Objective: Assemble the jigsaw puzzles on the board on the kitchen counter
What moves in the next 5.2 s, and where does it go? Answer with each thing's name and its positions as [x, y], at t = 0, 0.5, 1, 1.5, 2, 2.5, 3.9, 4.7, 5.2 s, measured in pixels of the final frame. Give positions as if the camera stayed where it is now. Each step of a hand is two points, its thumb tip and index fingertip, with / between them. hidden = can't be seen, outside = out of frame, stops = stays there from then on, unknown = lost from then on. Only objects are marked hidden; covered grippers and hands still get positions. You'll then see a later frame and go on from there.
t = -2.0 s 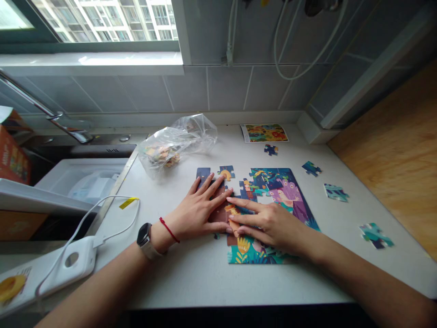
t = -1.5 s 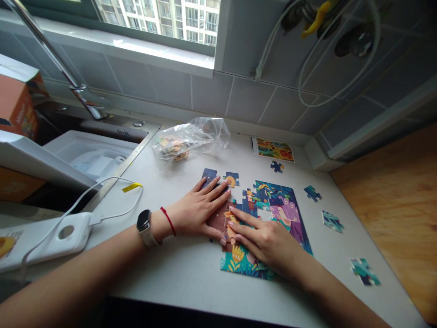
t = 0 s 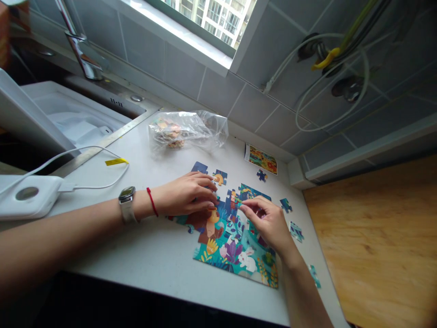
puzzle piece with light blue leaves: [234, 228] [233, 229] [234, 223] [212, 234] [187, 243] stops
left hand: [214, 207]/[219, 205] [213, 194]/[214, 197] [213, 191]/[213, 195] [212, 188]/[211, 193] [210, 206]/[215, 200] [196, 236]/[224, 197] [211, 200]/[213, 196] [208, 181]/[202, 181] [171, 242]/[183, 226]
right hand: [241, 205]/[241, 206] [235, 223]/[236, 214] [241, 229]/[234, 208] [221, 240]/[216, 222] [203, 249]/[199, 239] [199, 266]/[194, 247] [200, 261]/[194, 245] [210, 251]/[205, 240] [217, 255]/[209, 245]

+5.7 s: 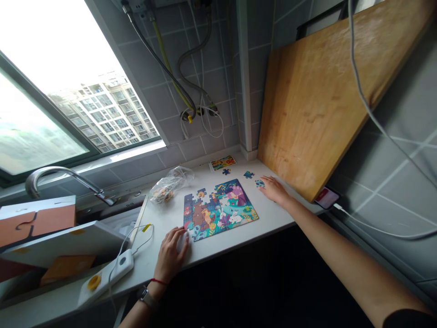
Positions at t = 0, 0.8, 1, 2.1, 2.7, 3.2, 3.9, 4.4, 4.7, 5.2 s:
teal and navy puzzle piece: [259, 183] [247, 175] [227, 174] [213, 193] [209, 190] [206, 188] [191, 186] [200, 190] [197, 188] [192, 185]
left hand: [186, 238]/[188, 232] [187, 238]/[188, 236] [187, 238]/[188, 236] [209, 195]/[212, 193] [206, 189]/[207, 184] [203, 187]/[203, 185] [190, 185]/[189, 183] [197, 189]/[198, 186] [195, 186]/[195, 184] [187, 185]/[190, 182]
right hand: [260, 186]/[258, 179] [245, 178]/[245, 176] [227, 176]/[226, 174] [222, 181]/[215, 181] [217, 186]/[211, 184] [218, 184]/[212, 183] [219, 185]/[215, 187] [218, 188]/[215, 189] [216, 193]/[212, 191] [206, 197]/[203, 188]

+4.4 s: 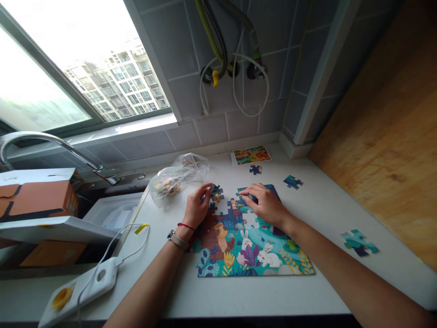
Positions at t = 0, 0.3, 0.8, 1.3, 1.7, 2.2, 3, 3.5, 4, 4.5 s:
dark blue puzzle piece with orange animal: [218, 197] [218, 197] [219, 196] [221, 199] [218, 211] [224, 204] [224, 212] [233, 218] [237, 223] [249, 198]
teal and navy puzzle piece: [214, 191] [212, 189] [204, 184] [201, 185] [206, 188] [212, 192] stops
left hand: [211, 190]/[213, 185] [208, 187]/[209, 182] [197, 183]/[202, 179] [196, 184]/[201, 179] [200, 185]/[206, 182] [209, 191]/[213, 187] stops
right hand: [243, 196]/[238, 196] [238, 203]/[233, 198] [222, 202]/[219, 187] [227, 202]/[221, 187] [224, 214]/[218, 203] [233, 204]/[226, 196] [229, 218]/[222, 205] [244, 220]/[232, 211] [243, 213]/[234, 211] [250, 185]/[248, 181]

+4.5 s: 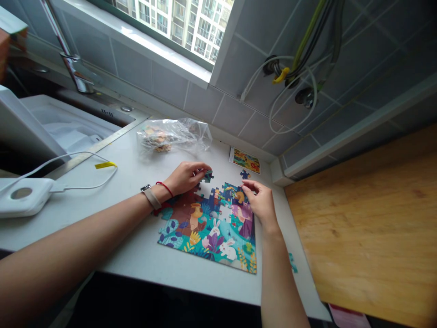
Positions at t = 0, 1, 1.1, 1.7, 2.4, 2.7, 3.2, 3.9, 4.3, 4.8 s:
dark blue puzzle piece with orange animal: [240, 196] [239, 218] [239, 217] [239, 218] [239, 218] [239, 218] [239, 218] hidden hidden hidden
teal and navy puzzle piece: [207, 176] [206, 174] [207, 175] [202, 186] [220, 186] [216, 190] [213, 169] [219, 181] [220, 186] [221, 183]
left hand: [205, 172]/[210, 172] [205, 169]/[209, 170] [205, 170]/[209, 170] [201, 180]/[205, 186] [208, 186]/[215, 190] [216, 178]/[216, 176] [214, 170]/[206, 172] [222, 181]/[210, 183] [222, 183]/[214, 187] [220, 178]/[213, 183]
right hand: [242, 185]/[240, 181] [231, 203]/[232, 195] [231, 202]/[232, 193] [230, 200]/[227, 188] [225, 196]/[218, 180] [221, 199]/[214, 185] [233, 185]/[232, 179] [220, 190]/[222, 176] [218, 193]/[220, 178] [223, 190]/[223, 173]

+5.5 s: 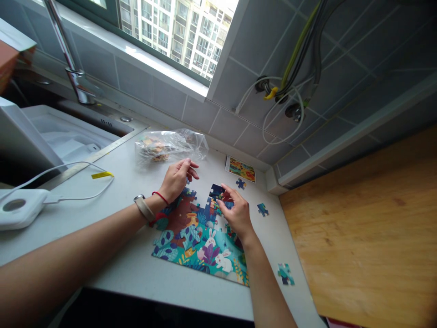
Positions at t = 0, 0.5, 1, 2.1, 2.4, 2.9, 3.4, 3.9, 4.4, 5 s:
dark blue puzzle piece with orange animal: hidden hidden hidden hidden hidden hidden hidden [234, 229] [235, 224] [232, 212]
teal and navy puzzle piece: [216, 192] [211, 196] [202, 199] [192, 185] [192, 184] [191, 185] [189, 184] [193, 188] stops
left hand: [195, 158]/[198, 168] [193, 154]/[198, 169] [195, 156]/[199, 170] [173, 145]/[184, 161] [174, 146]/[184, 161] [175, 146]/[185, 161] [176, 146]/[185, 162] [184, 149]/[191, 165] [199, 165]/[201, 177] [200, 165]/[201, 178]
right hand: [220, 200]/[219, 184] [211, 204]/[213, 189] [204, 206]/[204, 193] [195, 190]/[196, 178] [194, 191]/[197, 177] [192, 188]/[195, 179] [191, 189]/[195, 180] [234, 223]/[234, 208] [236, 232]/[235, 216] [234, 206]/[235, 206]

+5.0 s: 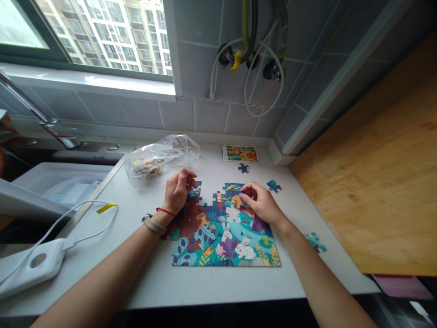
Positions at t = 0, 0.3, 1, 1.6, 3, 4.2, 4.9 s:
dark blue puzzle piece with orange animal: [237, 201] [227, 190] [218, 189] [208, 187] stops
left hand: [188, 167]/[197, 178] [192, 170]/[200, 179] [213, 192]/[216, 193] [188, 169]/[198, 176] [199, 175]/[201, 189] [198, 175]/[200, 187] [197, 176]/[196, 188]
right hand: [239, 194]/[241, 193] [233, 186]/[233, 184] [225, 190]/[220, 184] [213, 189]/[212, 185] [214, 192]/[210, 189] [208, 241]/[196, 220] [209, 227]/[209, 210]

